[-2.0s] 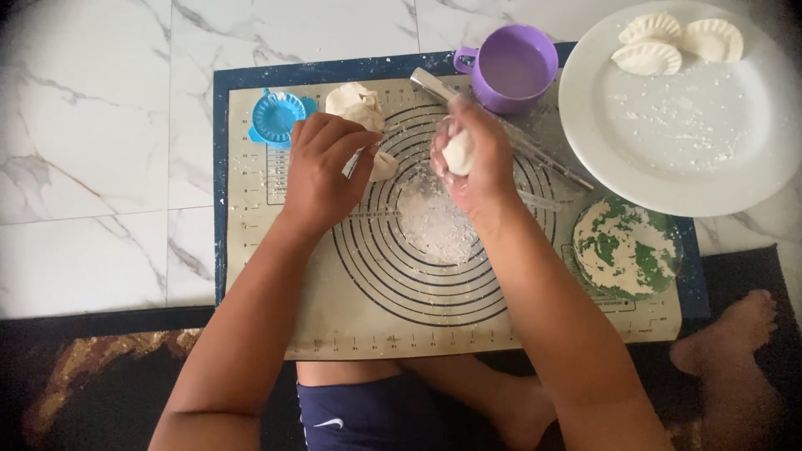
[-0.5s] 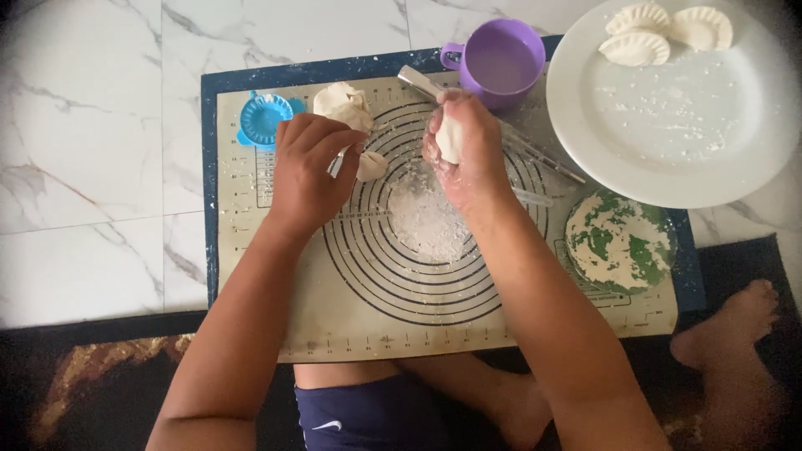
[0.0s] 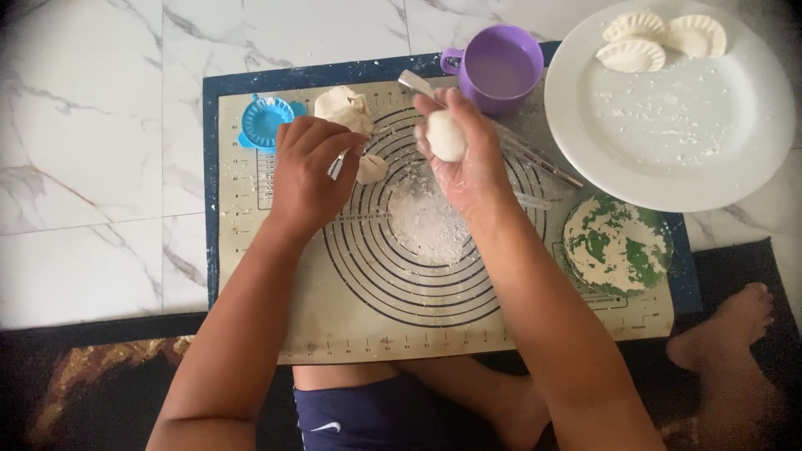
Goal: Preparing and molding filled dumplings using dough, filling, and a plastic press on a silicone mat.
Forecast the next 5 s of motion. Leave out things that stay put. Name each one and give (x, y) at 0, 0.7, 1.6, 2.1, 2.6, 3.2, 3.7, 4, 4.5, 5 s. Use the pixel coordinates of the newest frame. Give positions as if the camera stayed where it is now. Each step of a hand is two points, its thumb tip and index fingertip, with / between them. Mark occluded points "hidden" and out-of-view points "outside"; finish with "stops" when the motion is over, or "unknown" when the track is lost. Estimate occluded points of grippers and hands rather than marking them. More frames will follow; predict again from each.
smooth white dough ball: (445, 135) (432, 136) (449, 138) (438, 131) (453, 153) (448, 151) (437, 132) (452, 152) (453, 148) (454, 133)
right hand: (456, 93)/(439, 97) (443, 101)/(436, 100) (459, 93)/(430, 107) (457, 97)/(439, 94) (467, 88)/(461, 137) (441, 113)/(437, 132) (444, 92)/(425, 95) (460, 96)/(450, 133) (469, 88)/(460, 130) (474, 86)/(444, 108)

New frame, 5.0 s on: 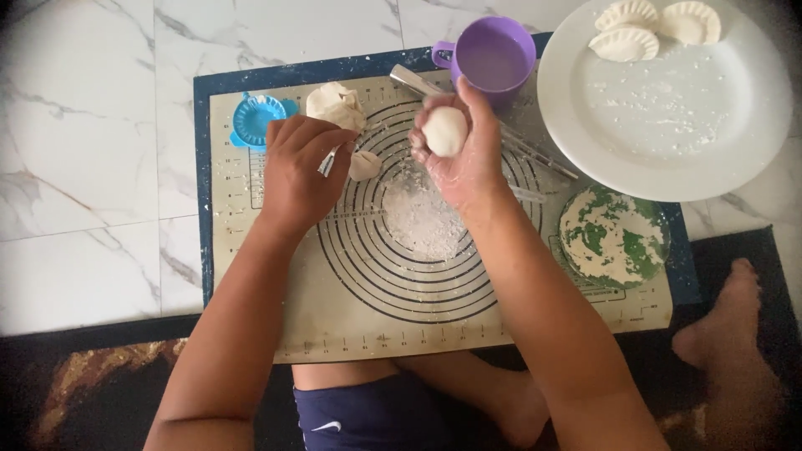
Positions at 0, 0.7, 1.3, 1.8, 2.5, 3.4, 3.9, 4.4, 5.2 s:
smooth white dough ball: (445, 130) (346, 156) (282, 159) (286, 127) (269, 161) (263, 145) (263, 158) (270, 159) (262, 135)
left hand: (347, 144)/(354, 137) (388, 171)/(360, 119) (274, 111)/(276, 133) (258, 102)/(283, 88) (261, 112)/(265, 143) (243, 108)/(263, 116) (239, 101)/(262, 142) (245, 101)/(263, 141) (237, 99)/(254, 97)
right hand: (463, 82)/(434, 105) (441, 89)/(364, 109) (447, 90)/(413, 102) (429, 96)/(410, 106) (425, 100)/(407, 109) (433, 98)/(417, 104) (433, 96)/(415, 102) (433, 95)/(417, 100) (412, 110)/(401, 112)

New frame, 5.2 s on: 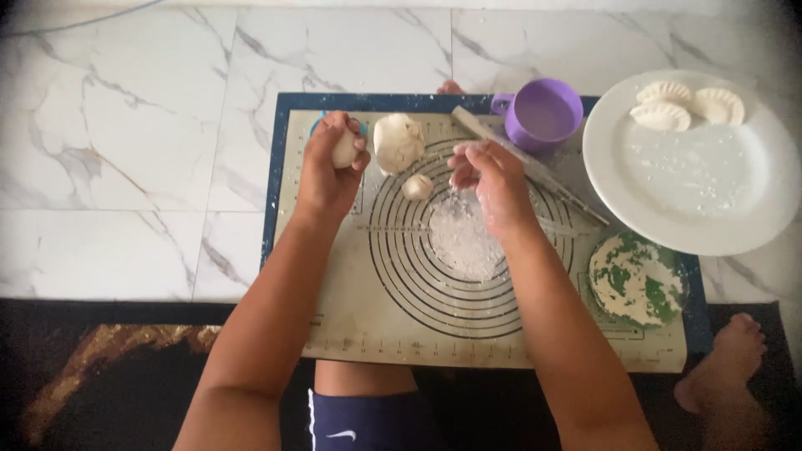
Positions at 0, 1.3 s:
smooth white dough ball: (343, 148) (356, 166)
left hand: (332, 116)/(343, 116) (355, 125)/(351, 153)

